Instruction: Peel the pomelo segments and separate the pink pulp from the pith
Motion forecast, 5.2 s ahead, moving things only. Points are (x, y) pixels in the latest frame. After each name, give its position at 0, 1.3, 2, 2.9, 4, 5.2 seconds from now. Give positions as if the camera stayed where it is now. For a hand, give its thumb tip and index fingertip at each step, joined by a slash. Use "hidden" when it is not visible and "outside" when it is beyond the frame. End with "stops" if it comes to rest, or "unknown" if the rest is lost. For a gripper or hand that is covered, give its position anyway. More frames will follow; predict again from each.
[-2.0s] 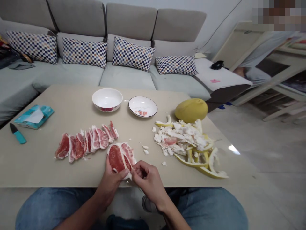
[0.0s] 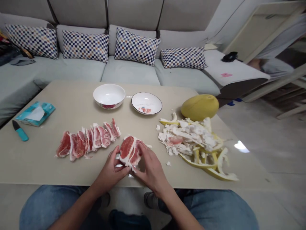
peeled pomelo chunk: (130, 151) (126, 152) (127, 153) (127, 152) (129, 152) (126, 167)
thin strip of white pith: hidden hidden hidden (130, 173) (166, 149) (167, 161)
left hand: (128, 166)/(120, 146) (125, 164)/(120, 150) (126, 166)/(120, 153) (125, 164)/(119, 151) (128, 164)/(122, 149) (115, 151)/(127, 149)
right hand: (134, 166)/(139, 143) (130, 165)/(134, 141) (132, 169)/(133, 143) (133, 168)/(134, 145) (170, 148)/(167, 156) (137, 184)/(138, 156)

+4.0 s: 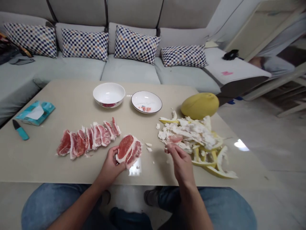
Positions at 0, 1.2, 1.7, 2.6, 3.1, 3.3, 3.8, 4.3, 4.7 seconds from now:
peeled pomelo chunk: (129, 151) (126, 165) (126, 164) (123, 162) (124, 161) (124, 161) (129, 162) (132, 158) (131, 159)
thin strip of white pith: (166, 147) (166, 158) stops
left hand: (128, 162)/(122, 147) (114, 150)/(127, 147) (122, 160)/(127, 146) (115, 150)/(128, 148) (115, 150)/(129, 150) (116, 152)/(129, 150) (119, 151)/(126, 147) (132, 176)/(123, 145) (126, 176)/(126, 148)
right hand: (170, 146)/(167, 154) (137, 182)/(137, 154) (131, 182)/(136, 169) (130, 178)/(128, 165) (132, 174)/(130, 163) (133, 167)/(133, 158) (132, 174)/(138, 148) (133, 166)/(141, 146) (130, 173)/(137, 148)

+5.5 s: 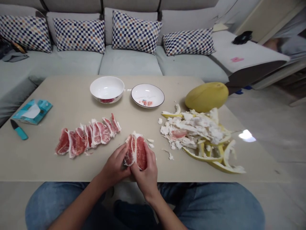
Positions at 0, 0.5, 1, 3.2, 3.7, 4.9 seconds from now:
peeled pomelo chunk: (136, 151) (138, 150) (140, 153) (163, 167) (153, 163) (140, 155)
pale pink pomelo segment: hidden hidden (130, 151) (38, 122) (47, 149) (50, 149)
left hand: (129, 165)/(129, 146) (133, 163)/(131, 146) (131, 156)/(130, 146) (49, 122)/(44, 127) (51, 136)/(59, 143) (143, 173)/(129, 141)
right hand: (135, 160)/(144, 142) (138, 160)/(147, 141) (137, 162)/(148, 143) (163, 171)/(161, 150) (151, 167)/(152, 149) (142, 162)/(148, 144)

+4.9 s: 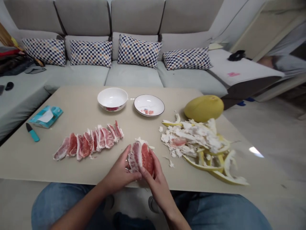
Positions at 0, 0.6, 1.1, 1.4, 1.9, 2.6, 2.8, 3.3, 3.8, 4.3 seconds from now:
peeled pomelo chunk: (142, 159) (133, 160) (135, 162) (133, 161) (131, 161) (132, 162) (132, 164) (133, 170) stops
left hand: (144, 175)/(132, 146) (132, 160)/(134, 151) (134, 174)/(131, 148) (131, 164)/(133, 152) (132, 174)/(133, 147) (133, 170)/(128, 145) (129, 159)/(128, 148) (133, 167)/(132, 151) stops
right hand: (143, 165)/(150, 149) (138, 177)/(142, 151) (140, 179)/(142, 152) (140, 177)/(142, 149) (136, 177)/(138, 153) (139, 180)/(142, 151) (138, 184)/(140, 152) (135, 163)/(134, 152) (136, 165)/(134, 152) (137, 161)/(135, 158)

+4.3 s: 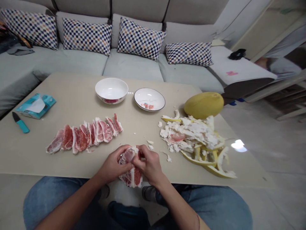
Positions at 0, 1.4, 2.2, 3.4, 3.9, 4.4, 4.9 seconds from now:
peeled pomelo chunk: (131, 167) (131, 166) (129, 166) (132, 166) (130, 158) (129, 156) (128, 155)
left hand: (133, 163)/(133, 148) (130, 157)/(129, 150) (128, 154)/(126, 147) (128, 159)/(129, 147) (129, 154)/(128, 144) (128, 155)/(127, 142) (125, 147)/(125, 139)
right hand: (136, 156)/(135, 153) (133, 154)/(128, 149) (131, 151)/(129, 150) (130, 150)/(126, 146) (128, 146)/(126, 139) (130, 151)/(130, 149) (130, 144)/(127, 142)

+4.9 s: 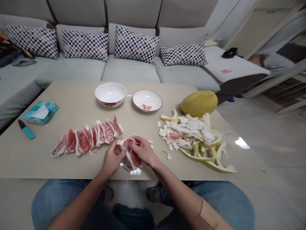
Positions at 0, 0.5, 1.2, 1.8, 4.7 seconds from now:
peeled pomelo chunk: (129, 155) (128, 153) (129, 158) (127, 155) (111, 149)
red-pink pomelo segment: hidden hidden (137, 158) (134, 153) (133, 124)
left hand: (126, 146)/(125, 139) (127, 151)/(125, 141) (126, 149)/(125, 141) (128, 149)/(124, 140) (109, 145)/(109, 146)
right hand: (130, 144)/(127, 143) (130, 152)/(131, 149) (133, 156)/(130, 153) (130, 154)/(130, 151) (128, 127)/(131, 121)

